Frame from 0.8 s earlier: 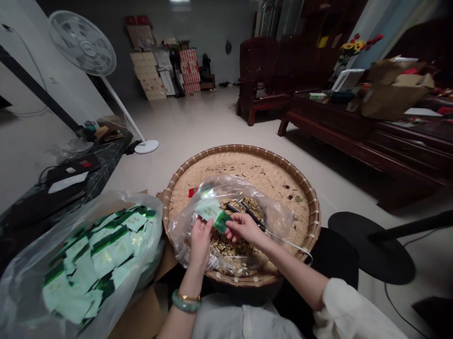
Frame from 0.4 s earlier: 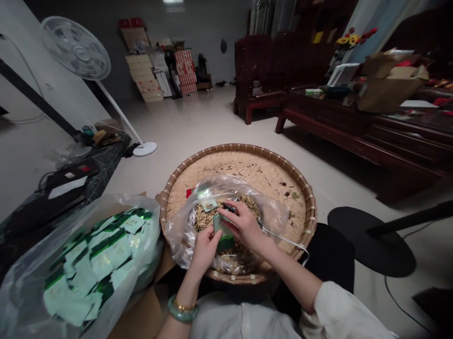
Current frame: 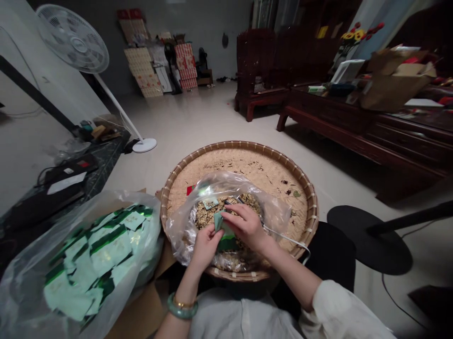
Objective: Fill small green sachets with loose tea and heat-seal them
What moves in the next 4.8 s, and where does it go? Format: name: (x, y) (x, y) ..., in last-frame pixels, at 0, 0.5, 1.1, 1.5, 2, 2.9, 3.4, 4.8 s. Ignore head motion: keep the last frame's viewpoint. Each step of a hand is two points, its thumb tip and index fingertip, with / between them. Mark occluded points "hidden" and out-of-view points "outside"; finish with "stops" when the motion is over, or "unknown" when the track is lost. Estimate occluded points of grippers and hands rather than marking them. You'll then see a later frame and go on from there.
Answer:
small green sachet: (221, 226) (219, 222) (222, 216) (223, 218) (213, 220) (206, 218) (206, 219) (220, 223)
left hand: (225, 231)/(224, 235) (218, 227)/(220, 217) (208, 216)/(210, 214) (221, 228)/(217, 207) (212, 227)/(210, 212) (208, 226)/(200, 212) (208, 226)/(201, 212) (219, 230)/(217, 216)
right hand: (227, 220)/(220, 215) (228, 221)/(225, 223) (221, 220)/(222, 220) (224, 213)/(221, 222) (237, 219)/(232, 216) (222, 252)/(214, 225) (218, 251)/(215, 219) (246, 198)/(243, 200)

